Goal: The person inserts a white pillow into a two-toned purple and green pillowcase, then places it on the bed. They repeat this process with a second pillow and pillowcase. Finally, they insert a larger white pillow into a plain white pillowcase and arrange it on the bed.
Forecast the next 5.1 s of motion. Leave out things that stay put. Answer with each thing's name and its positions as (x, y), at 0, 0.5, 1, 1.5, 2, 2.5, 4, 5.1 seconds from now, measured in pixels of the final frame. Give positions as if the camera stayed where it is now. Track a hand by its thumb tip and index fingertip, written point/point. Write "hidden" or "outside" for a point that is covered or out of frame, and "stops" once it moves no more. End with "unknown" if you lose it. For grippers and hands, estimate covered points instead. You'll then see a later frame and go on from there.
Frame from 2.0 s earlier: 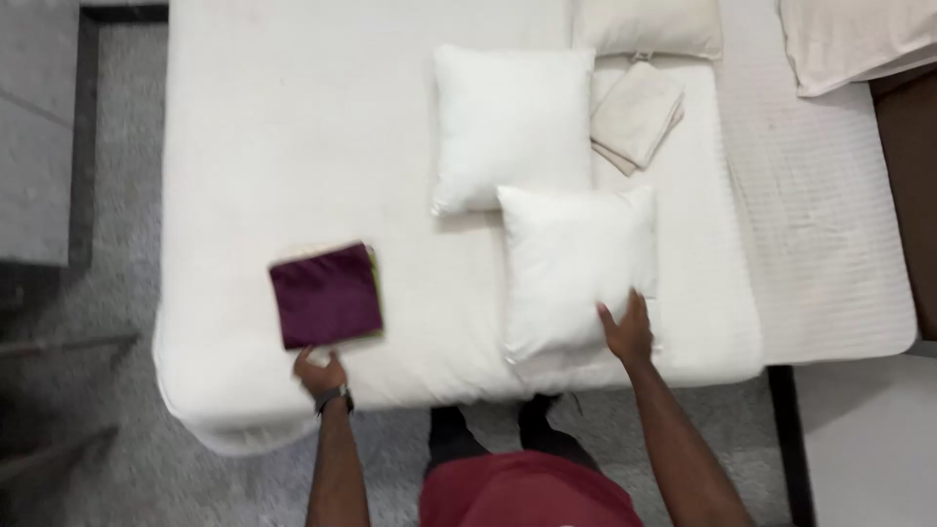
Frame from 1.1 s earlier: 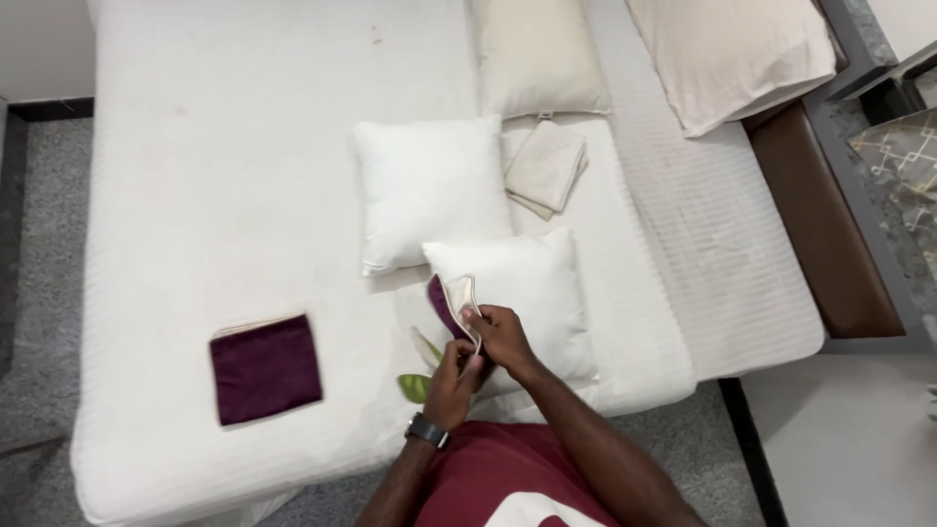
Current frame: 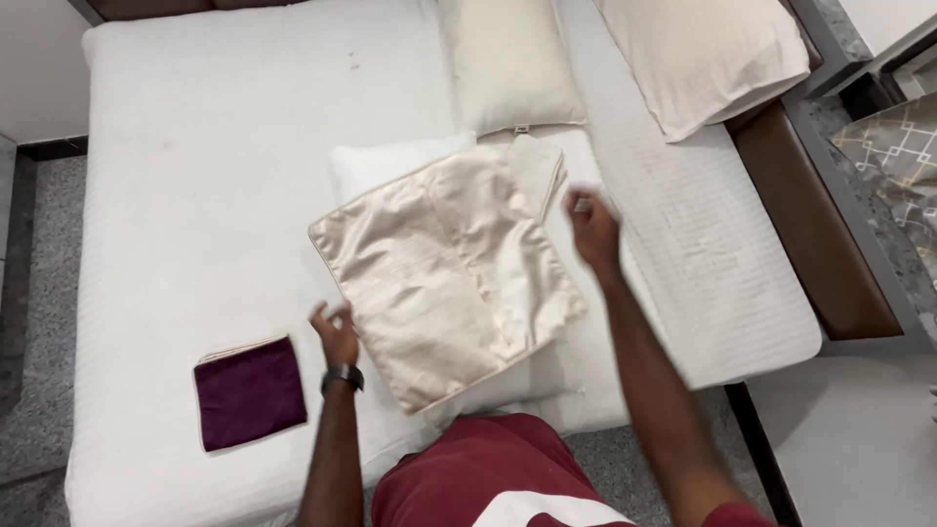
white square pillow: (512, 384) (498, 371) (535, 343) (494, 320) (494, 320) (494, 320) (451, 312) (398, 351)
purple and green pillowcase: (447, 275) (435, 279) (393, 309) (329, 352) (324, 343) (333, 363) (335, 303) (295, 299)
left hand: (346, 306)/(327, 303) (417, 364)/(398, 373) (296, 374)/(288, 380) (358, 390)/(333, 377) (352, 388)/(351, 397) (331, 408)/(325, 413) (368, 263)/(364, 268) (322, 328)/(319, 320)
right hand: (564, 200)/(572, 196) (538, 329)/(567, 330) (599, 334)/(614, 347) (424, 323)/(422, 307) (395, 351)/(386, 350) (476, 285)/(492, 255) (467, 362)/(476, 365) (342, 327)/(343, 291)

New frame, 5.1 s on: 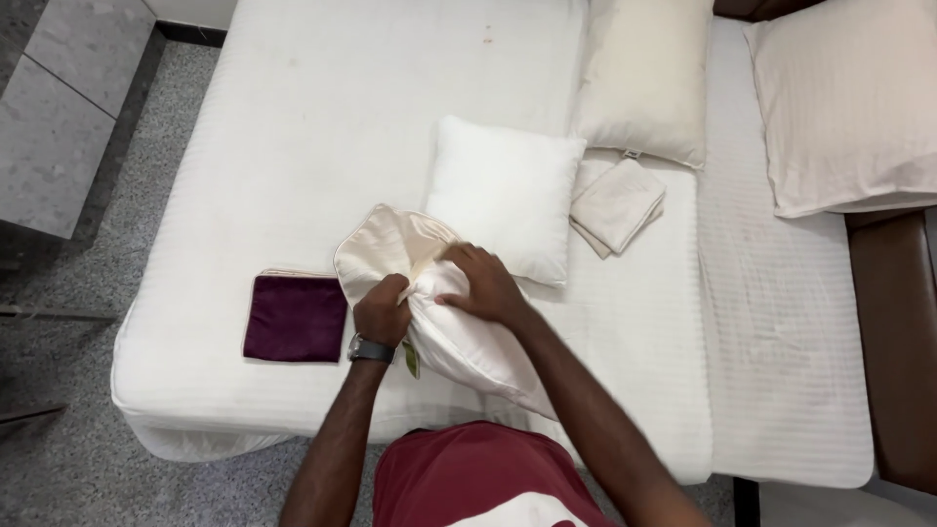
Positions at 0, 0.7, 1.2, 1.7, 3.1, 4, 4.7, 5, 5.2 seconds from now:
white square pillow: (476, 340) (456, 352) (432, 338) (446, 342) (423, 383) (437, 371) (411, 355) (424, 349) (410, 348)
purple and green pillowcase: (388, 256) (390, 262) (375, 260) (378, 260) (375, 297) (406, 303) (411, 278) (437, 275) (420, 248)
left hand: (404, 292)/(405, 284) (391, 328)/(392, 323) (346, 323)/(330, 316) (359, 324)/(349, 320) (331, 359)/(324, 359) (357, 382)/(351, 380) (420, 307)/(403, 298) (409, 302)/(408, 291) (400, 306)/(399, 294)
right hand: (432, 299)/(441, 265) (420, 273)/(430, 268) (361, 346)/(352, 307) (381, 330)/(377, 311) (439, 303)/(450, 314) (491, 327)/(482, 328) (455, 318)/(460, 305) (468, 358)/(473, 316) (475, 342)/(490, 274)

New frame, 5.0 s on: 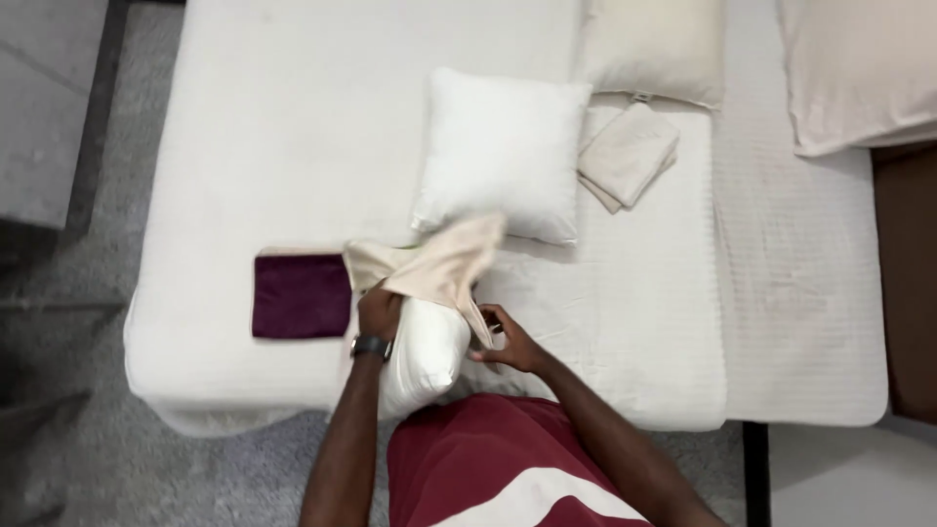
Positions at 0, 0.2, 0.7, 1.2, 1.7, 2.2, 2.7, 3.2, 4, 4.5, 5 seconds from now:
white square pillow: (425, 348) (409, 351) (382, 355) (431, 371) (473, 347) (451, 367) (419, 338) (428, 321) (433, 367) (418, 344) (371, 309)
purple and green pillowcase: (435, 266) (415, 241) (382, 274) (411, 296) (403, 290) (457, 261) (417, 244) (408, 237) (384, 284) (354, 282) (365, 223)
left hand: (407, 294)/(405, 282) (398, 301)/(396, 288) (350, 319)/(345, 307) (344, 366)/(341, 359) (479, 339)/(454, 296) (412, 313)/(410, 303) (382, 324)/(381, 329) (393, 339)/(390, 339) (415, 357)/(388, 323) (429, 335)/(411, 306) (367, 337)/(339, 302)
right hand: (471, 357)/(475, 310) (478, 342)/(491, 266) (425, 302)/(413, 294) (460, 360)/(438, 325) (472, 325)/(470, 308) (433, 366)/(425, 328) (397, 371)/(382, 318) (390, 244)/(405, 218) (462, 342)/(443, 341) (445, 316)/(441, 321) (383, 279)/(380, 260)

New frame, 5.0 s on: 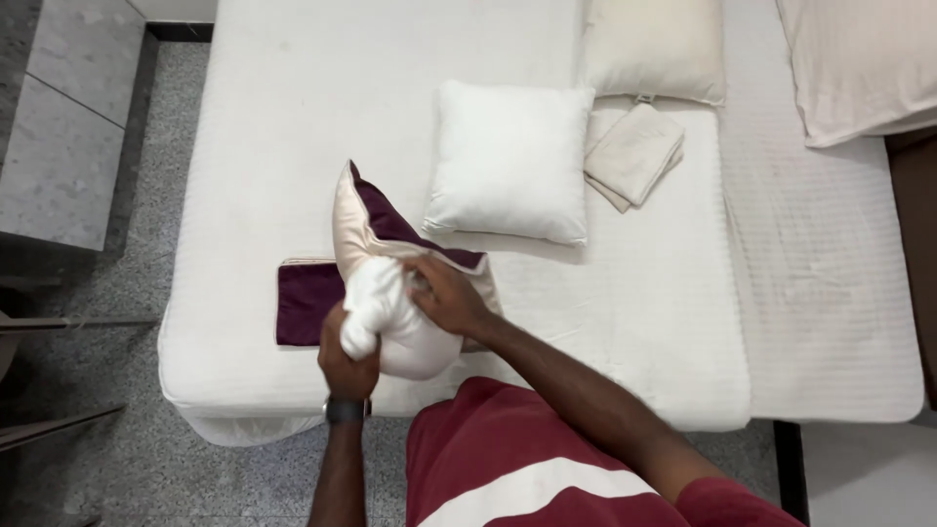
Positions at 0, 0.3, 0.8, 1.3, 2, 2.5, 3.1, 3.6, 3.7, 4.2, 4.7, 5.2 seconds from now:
white square pillow: (398, 319) (394, 312) (449, 291) (497, 282) (472, 289) (469, 300) (548, 278) (575, 309) (561, 298) (561, 302) (555, 304) (544, 309)
purple and green pillowcase: (388, 239) (367, 229) (405, 225) (448, 229) (461, 237) (461, 251) (511, 306) (521, 327) (518, 325) (523, 322) (516, 332) (521, 303)
left hand: (395, 347)/(368, 314) (371, 317)/(333, 295) (453, 297)/(446, 256) (475, 250)/(472, 222) (430, 277)/(404, 286) (519, 345)/(533, 317) (550, 358)/(554, 353) (559, 364)/(559, 334) (551, 368)/(550, 338) (530, 344)/(512, 304) (545, 386)/(538, 335) (510, 275)/(501, 268)
right hand: (407, 290)/(404, 272) (403, 260)/(411, 237) (448, 218)/(432, 201) (525, 255)/(537, 228) (541, 242)/(542, 239) (531, 243)/(529, 240) (580, 321)/(584, 288) (598, 272)/(599, 250) (579, 257)/(577, 238) (578, 299)/(606, 275) (571, 273)/(580, 295) (566, 250)/(572, 258)

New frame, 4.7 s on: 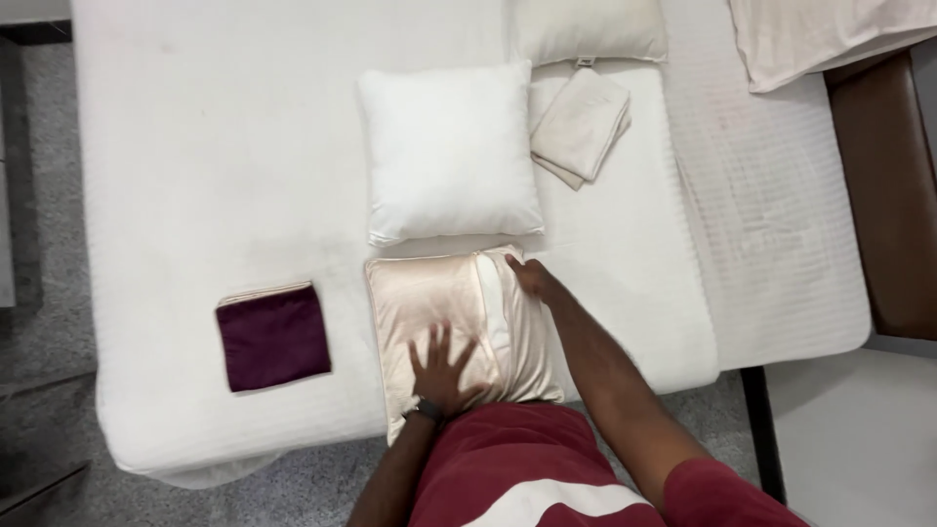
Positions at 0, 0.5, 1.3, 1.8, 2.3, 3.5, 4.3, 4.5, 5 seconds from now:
white square pillow: (492, 293) (468, 318) (501, 322) (501, 301) (437, 279) hidden hidden hidden hidden
purple and green pillowcase: (457, 329) (444, 307) (486, 294) (466, 302) (441, 300) (480, 321) (457, 319) (413, 312) (389, 300)
left hand: (490, 386)/(474, 336) (424, 291)/(416, 282) (500, 317)/(501, 295) (458, 291)/(461, 282) (346, 299)/(350, 297) (461, 335)/(428, 327) (413, 349)/(401, 325) (400, 356)/(388, 320) (306, 394)/(299, 329)
right hand: (507, 255)/(521, 273) (479, 253)/(491, 257) (520, 313)/(516, 307) (537, 329)/(531, 325) (527, 283)/(527, 278) (505, 319)/(526, 306) (478, 338)/(489, 317) (407, 460)/(412, 443) (510, 293)/(499, 266)

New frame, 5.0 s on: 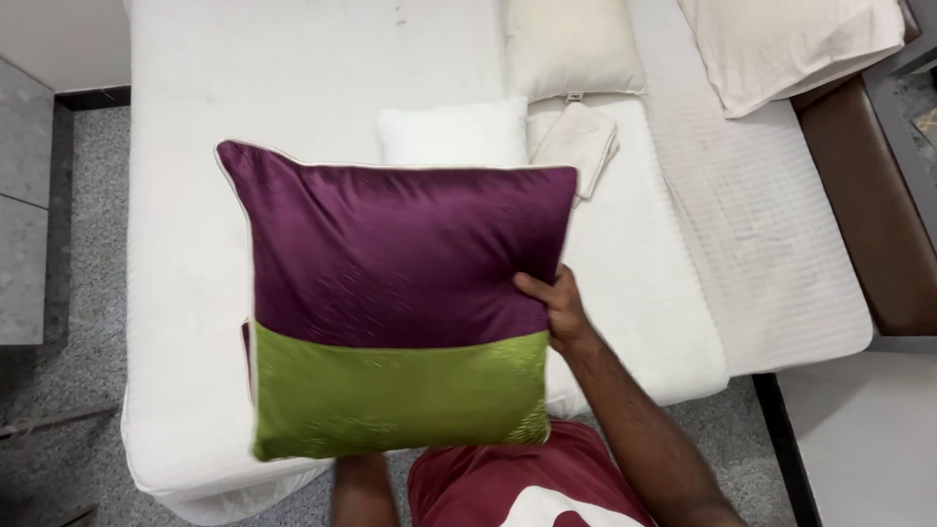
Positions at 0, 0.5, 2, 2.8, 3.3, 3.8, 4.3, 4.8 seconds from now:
purple and green pillowcase: (400, 305) (452, 334) (519, 358) (788, 73) outside stops
left hand: (325, 374)/(318, 320) (325, 334)/(353, 336) (457, 388)/(435, 386) (731, 115)/(685, 102) (680, 207)/(663, 186) (564, 369)/(531, 347) (466, 354)/(461, 350) (275, 362)/(241, 374)
right hand: (517, 279)/(506, 261) (550, 283)/(546, 296) (586, 390)/(604, 353) (873, 86)/(900, 62) (760, 169)/(766, 172) (689, 290)/(688, 296) (555, 316)/(565, 301) (474, 341)/(478, 325)

